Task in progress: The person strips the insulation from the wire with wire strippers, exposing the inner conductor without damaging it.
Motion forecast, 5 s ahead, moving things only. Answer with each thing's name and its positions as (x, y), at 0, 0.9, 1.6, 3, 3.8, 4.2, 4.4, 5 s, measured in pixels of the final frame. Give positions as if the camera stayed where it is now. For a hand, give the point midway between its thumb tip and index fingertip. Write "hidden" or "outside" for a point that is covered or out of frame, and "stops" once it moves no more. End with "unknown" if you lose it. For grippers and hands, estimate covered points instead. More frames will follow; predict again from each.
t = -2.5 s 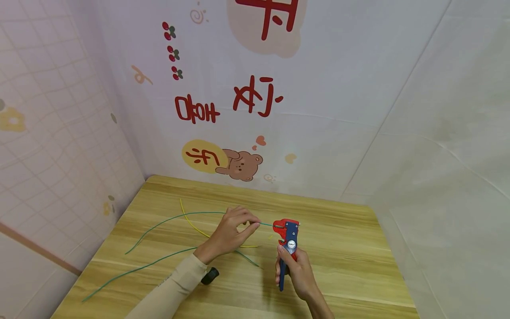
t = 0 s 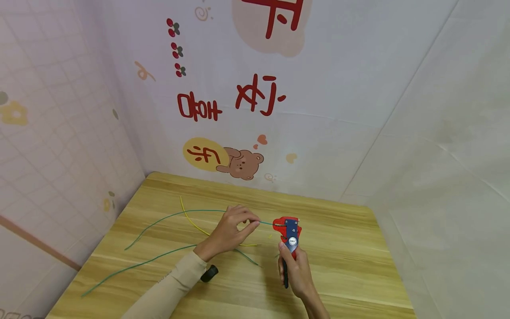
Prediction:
red and blue wire stripper: (291, 242) (291, 241) (291, 242) (292, 242) (293, 243) (294, 243) (294, 243) (301, 242)

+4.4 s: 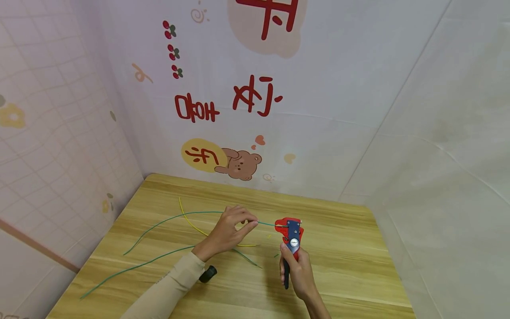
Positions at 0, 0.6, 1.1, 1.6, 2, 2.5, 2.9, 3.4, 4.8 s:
red and blue wire stripper: (292, 243) (299, 242) (299, 242) (299, 243) (302, 243) (305, 244) (308, 245) (312, 246) (318, 246)
green wire: (198, 212) (194, 212) (193, 212) (193, 213) (192, 213) (191, 215) (189, 217) (183, 218) (177, 225)
left hand: (257, 227) (253, 225) (253, 225) (253, 225) (253, 225) (252, 227) (249, 226) (246, 225) (239, 232)
right hand: (280, 252) (286, 251) (285, 252) (286, 250) (289, 249) (292, 251) (294, 251) (299, 251) (306, 253)

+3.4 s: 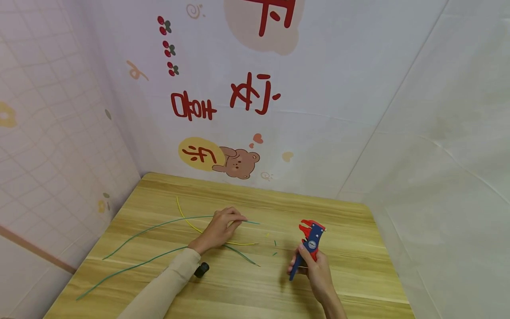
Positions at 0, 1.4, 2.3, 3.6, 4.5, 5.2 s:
red and blue wire stripper: (311, 245) (316, 245) (320, 243) (326, 241) stops
green wire: (181, 218) (174, 224) stops
left hand: (244, 224) (238, 231) stops
right hand: (297, 250) (304, 251) (312, 251) (323, 251) (329, 251) (332, 249)

